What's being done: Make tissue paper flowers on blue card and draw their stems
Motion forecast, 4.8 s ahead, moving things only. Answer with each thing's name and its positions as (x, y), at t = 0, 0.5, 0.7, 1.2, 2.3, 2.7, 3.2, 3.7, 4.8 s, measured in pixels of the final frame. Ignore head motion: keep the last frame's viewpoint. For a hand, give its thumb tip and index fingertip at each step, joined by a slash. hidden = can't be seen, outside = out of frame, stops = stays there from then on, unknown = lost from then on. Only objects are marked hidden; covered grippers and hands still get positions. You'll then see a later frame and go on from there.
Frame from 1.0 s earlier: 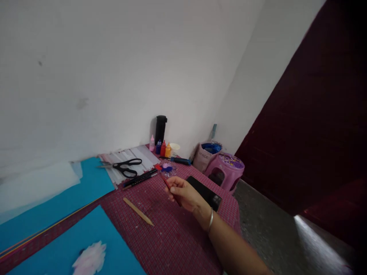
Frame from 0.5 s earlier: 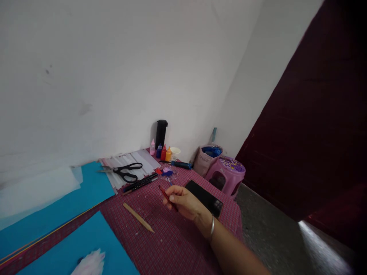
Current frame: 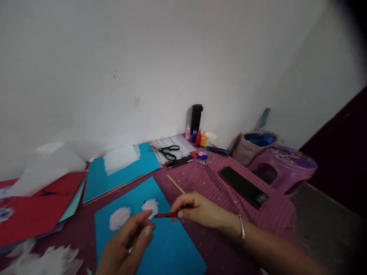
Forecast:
red pencil: (169, 215) (172, 207) (177, 199) (178, 196) (131, 189) (140, 196) (163, 215) hidden hidden
black-handled scissors: (164, 150) (164, 150) (164, 150) (164, 150) (161, 149) (165, 147) (187, 184) (193, 203) (196, 194)
left hand: (152, 225)/(152, 216) (161, 204)/(159, 206) (168, 190)/(165, 192) (171, 189)/(168, 188) (130, 169)/(139, 168) (138, 171)/(146, 173) (169, 181)/(167, 181) (177, 212)/(173, 200) (194, 192)/(190, 195)
right hand: (176, 216)/(172, 215) (176, 212)/(174, 210) (180, 205)/(178, 201) (180, 203)/(180, 197) (166, 155)/(165, 149) (169, 152)/(168, 145) (199, 204)/(185, 177) (205, 226)/(188, 189) (204, 206)/(197, 187)

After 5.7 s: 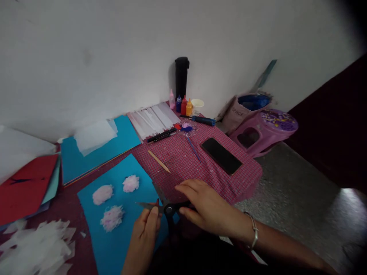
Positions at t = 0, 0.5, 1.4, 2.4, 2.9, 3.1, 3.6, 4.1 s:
red pencil: hidden hidden hidden hidden (153, 217) (151, 211) (146, 209) (153, 199)
black-handled scissors: (170, 211) (182, 209) (169, 213) (166, 207) (174, 196) (179, 186) (178, 157) (179, 156)
right hand: (181, 210)/(175, 194) (179, 210)/(182, 211) (169, 221)/(174, 222) (165, 217)/(172, 217) (174, 201)/(181, 205) (180, 184)/(185, 187) (177, 156)/(175, 149) (154, 175)/(157, 180)

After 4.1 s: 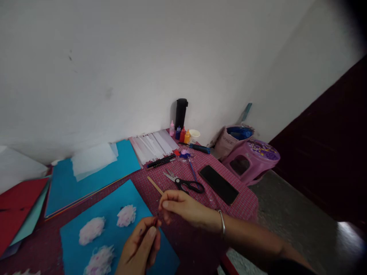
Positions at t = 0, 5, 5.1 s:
black marker: (161, 160) (149, 176) (145, 205)
black marker cap: hidden (141, 162) (127, 190)
right hand: (161, 204)/(161, 209) (147, 178)/(149, 178) (140, 202)/(141, 203)

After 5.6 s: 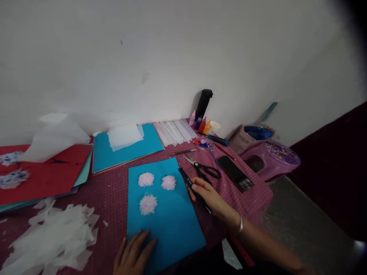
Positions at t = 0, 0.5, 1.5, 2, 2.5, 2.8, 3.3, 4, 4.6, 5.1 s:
black marker: (194, 190) (179, 182) (182, 171) (183, 176) (179, 168) (175, 188) (168, 237) (179, 207) (187, 194) (166, 167)
black marker cap: (183, 173) (165, 168) (185, 154) (179, 160) (180, 150) (162, 171) (155, 194) (143, 231) (172, 233) (175, 231)
blue card with three tissue flowers: (162, 209) (154, 202) hidden hidden (147, 202) (148, 198) stops
left hand: (152, 265)/(153, 240) (150, 245)/(150, 227) unknown
right hand: (190, 185)/(190, 188) (175, 177)/(174, 181) (182, 171)/(179, 165) (180, 178)/(178, 173) (178, 166)/(175, 162) (172, 188)/(167, 186) (173, 239)/(171, 237) (179, 213)/(175, 218) (183, 187)/(178, 191) (168, 160)/(159, 166)

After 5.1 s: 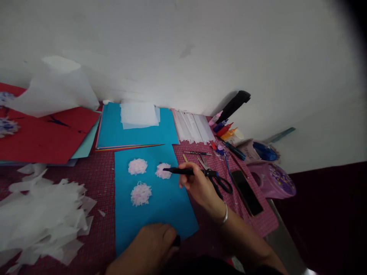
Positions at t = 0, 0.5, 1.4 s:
black marker: (190, 172) (191, 164) (197, 160)
black marker cap: (177, 241) (170, 237) (184, 232)
left hand: (173, 248)/(174, 245) (165, 242)/(172, 235) (181, 238)/(183, 233)
right hand: (195, 165)/(181, 167) (190, 159)/(182, 160) (199, 154)/(189, 155)

